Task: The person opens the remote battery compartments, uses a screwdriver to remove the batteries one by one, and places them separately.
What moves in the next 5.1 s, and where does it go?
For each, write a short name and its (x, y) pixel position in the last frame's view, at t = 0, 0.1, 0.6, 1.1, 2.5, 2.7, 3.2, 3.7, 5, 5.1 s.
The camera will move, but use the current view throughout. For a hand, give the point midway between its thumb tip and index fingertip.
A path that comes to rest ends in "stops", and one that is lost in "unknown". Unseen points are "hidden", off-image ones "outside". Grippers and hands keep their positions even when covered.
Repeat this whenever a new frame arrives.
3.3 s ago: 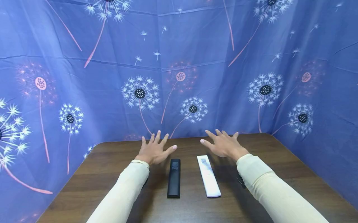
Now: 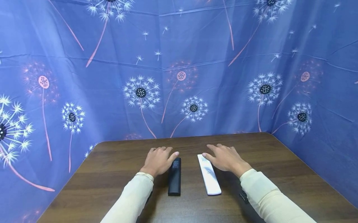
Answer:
left hand: (178, 152) (178, 152) (180, 156) (182, 159) (194, 164) (196, 165) (199, 165) (203, 165) (209, 163) (210, 163)
right hand: (209, 151) (210, 152) (212, 159) (212, 160) (211, 159) (210, 160) (211, 162) (213, 163) (215, 165) (215, 165)

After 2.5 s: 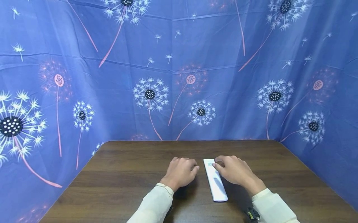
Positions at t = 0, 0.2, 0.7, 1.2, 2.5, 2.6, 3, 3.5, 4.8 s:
left hand: (201, 168) (203, 169) (206, 170) (210, 170) (216, 168) (217, 168) (216, 164) (217, 166) (213, 161)
right hand: (218, 164) (218, 165) (219, 167) (221, 168) (223, 170) (223, 171) (220, 174) (220, 183) (220, 183)

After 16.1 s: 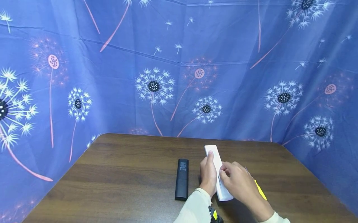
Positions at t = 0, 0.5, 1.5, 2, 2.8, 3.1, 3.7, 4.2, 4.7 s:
white remote control: (218, 173) (218, 173) (219, 172) (216, 168) (216, 167) (215, 167) (216, 167) (218, 166) (219, 166)
white battery cover: (222, 185) (222, 187) (228, 183) (232, 183) (240, 193) (242, 195) (250, 199) (255, 203) (258, 204)
right hand: (226, 174) (225, 177) (230, 175) (234, 175) (240, 185) (242, 187) (248, 191) (254, 193) (255, 195)

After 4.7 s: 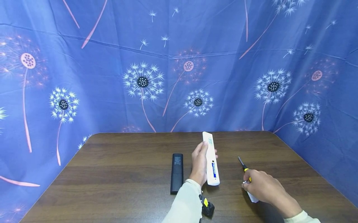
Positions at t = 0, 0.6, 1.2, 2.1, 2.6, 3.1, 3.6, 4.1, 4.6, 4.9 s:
yellow and black screwdriver: (247, 172) (247, 172) (247, 172) (248, 170) (248, 170) (242, 167) (232, 162) (228, 166) (220, 164) (215, 163)
right hand: (248, 185) (248, 182) (250, 175) (253, 171) (253, 177) (253, 174) (244, 171) (240, 174) (239, 178) (237, 180)

